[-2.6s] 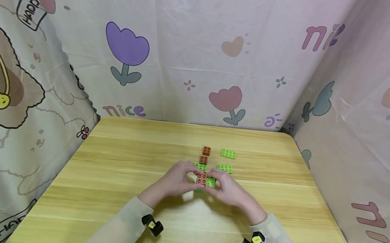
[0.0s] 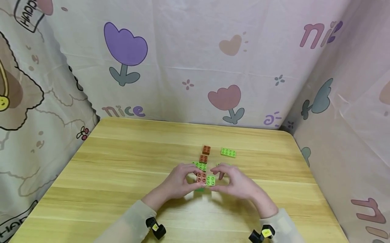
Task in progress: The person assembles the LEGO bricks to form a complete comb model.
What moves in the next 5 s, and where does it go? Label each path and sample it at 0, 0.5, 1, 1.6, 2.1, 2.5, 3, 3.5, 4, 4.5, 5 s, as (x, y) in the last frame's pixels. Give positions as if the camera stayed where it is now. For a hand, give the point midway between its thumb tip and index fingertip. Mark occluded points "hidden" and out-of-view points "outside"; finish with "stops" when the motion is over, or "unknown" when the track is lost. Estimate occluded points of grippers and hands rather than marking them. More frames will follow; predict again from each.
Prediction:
light green 2x4 LEGO plate: (224, 165) (224, 165) (224, 167) (226, 164) (224, 164) (219, 165) (216, 166) (213, 168) (209, 172) (207, 175) (206, 176)
right hand: (207, 182) (219, 172) (223, 168) (222, 166) (220, 164) (216, 166) (212, 167) (209, 170) (205, 174) (203, 177) (202, 178)

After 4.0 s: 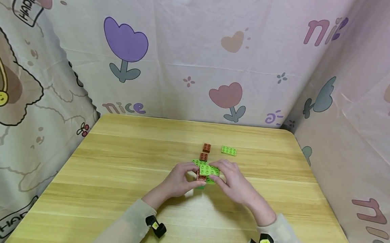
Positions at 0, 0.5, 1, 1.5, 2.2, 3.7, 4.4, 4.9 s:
right hand: (206, 172) (203, 175) (202, 177) (202, 177) (202, 178) (202, 178) (204, 177) (215, 174)

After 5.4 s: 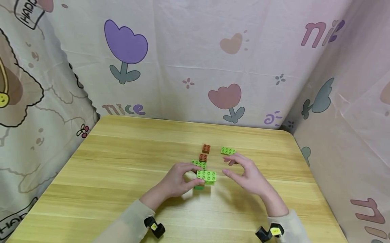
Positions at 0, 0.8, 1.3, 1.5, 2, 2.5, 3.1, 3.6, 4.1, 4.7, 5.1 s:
right hand: (219, 166) (212, 159) (205, 159) (202, 158) (201, 158) (203, 158) (205, 159) (200, 160) (200, 160) (201, 157) (197, 165)

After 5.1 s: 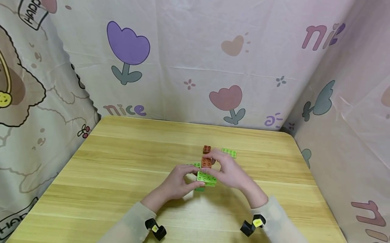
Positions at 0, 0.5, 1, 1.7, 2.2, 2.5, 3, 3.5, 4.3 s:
brown 2x2 LEGO brick: (206, 163) (203, 172) stops
right hand: (198, 166) (195, 176) (194, 178) stops

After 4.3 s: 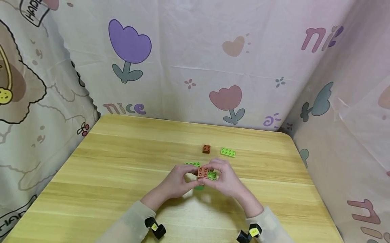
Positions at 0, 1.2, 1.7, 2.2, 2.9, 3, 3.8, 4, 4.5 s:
left hand: (200, 180) (196, 181) (190, 175) (188, 170) (186, 168) (186, 168) (189, 168) (189, 169) (187, 165)

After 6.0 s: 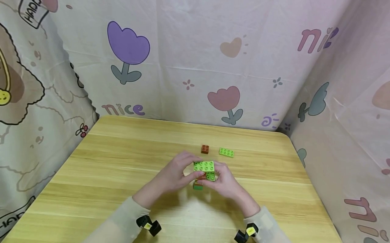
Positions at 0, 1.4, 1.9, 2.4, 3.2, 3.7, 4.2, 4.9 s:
right hand: (193, 179) (196, 181) (196, 182) (196, 182) (203, 174) stops

